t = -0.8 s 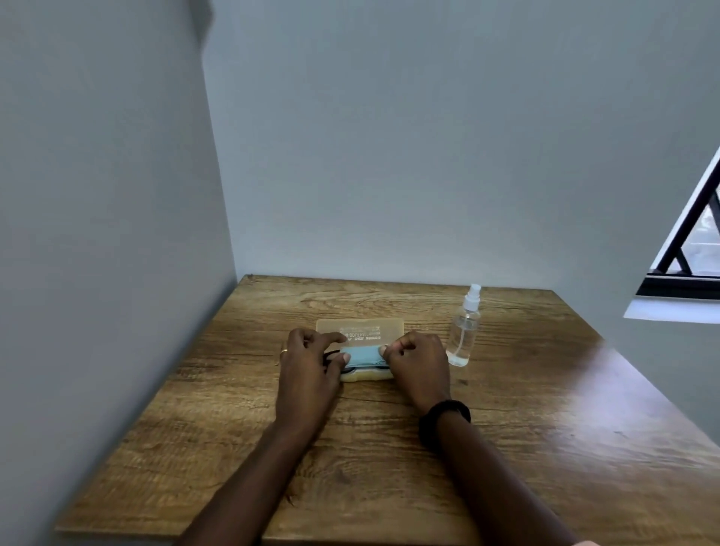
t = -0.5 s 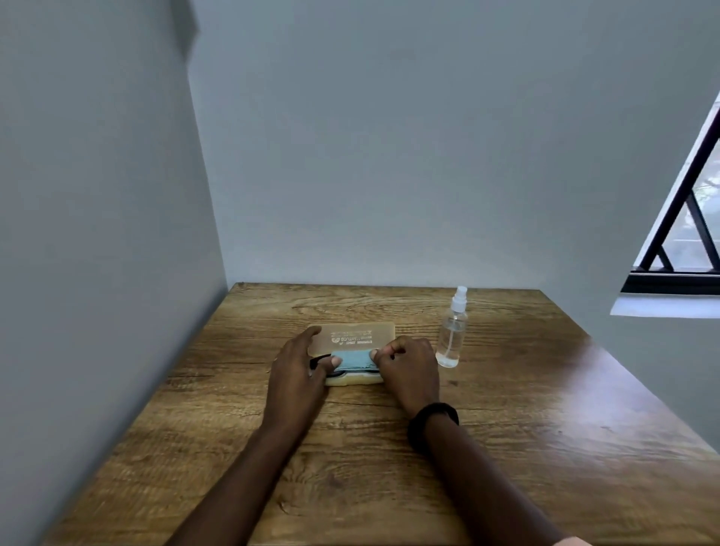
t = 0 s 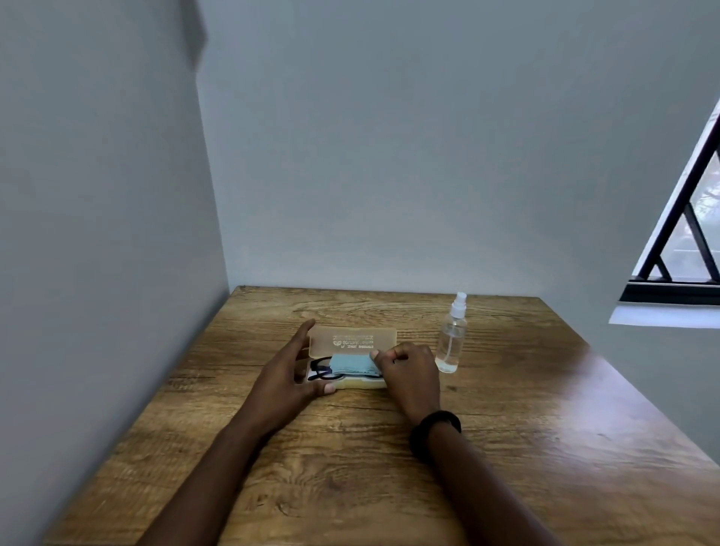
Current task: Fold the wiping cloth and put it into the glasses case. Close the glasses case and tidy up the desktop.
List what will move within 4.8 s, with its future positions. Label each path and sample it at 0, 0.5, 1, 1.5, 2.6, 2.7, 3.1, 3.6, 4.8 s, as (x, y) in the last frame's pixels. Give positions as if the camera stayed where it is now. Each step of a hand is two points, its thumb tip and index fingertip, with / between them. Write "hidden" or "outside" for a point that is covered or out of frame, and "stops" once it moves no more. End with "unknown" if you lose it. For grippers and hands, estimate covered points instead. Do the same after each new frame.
clear spray bottle: (452, 334) (452, 334) (452, 334) (452, 334) (452, 334) (452, 334) (452, 334) (440, 334) (413, 343)
left hand: (337, 387)/(316, 315) (336, 388)/(308, 311) (336, 373)/(331, 342) (334, 371)/(331, 345) (333, 372)/(331, 346) (333, 372)/(330, 346) (332, 373)/(330, 345) (330, 374)/(328, 347) (331, 381)/(330, 343)
right hand: (373, 349)/(383, 360) (365, 404)/(399, 310) (374, 381)/(380, 345) (376, 373)/(372, 341) (362, 371)/(385, 310) (361, 371)/(391, 306) (439, 314)/(525, 285) (430, 337)/(450, 323) (400, 349)/(421, 332)

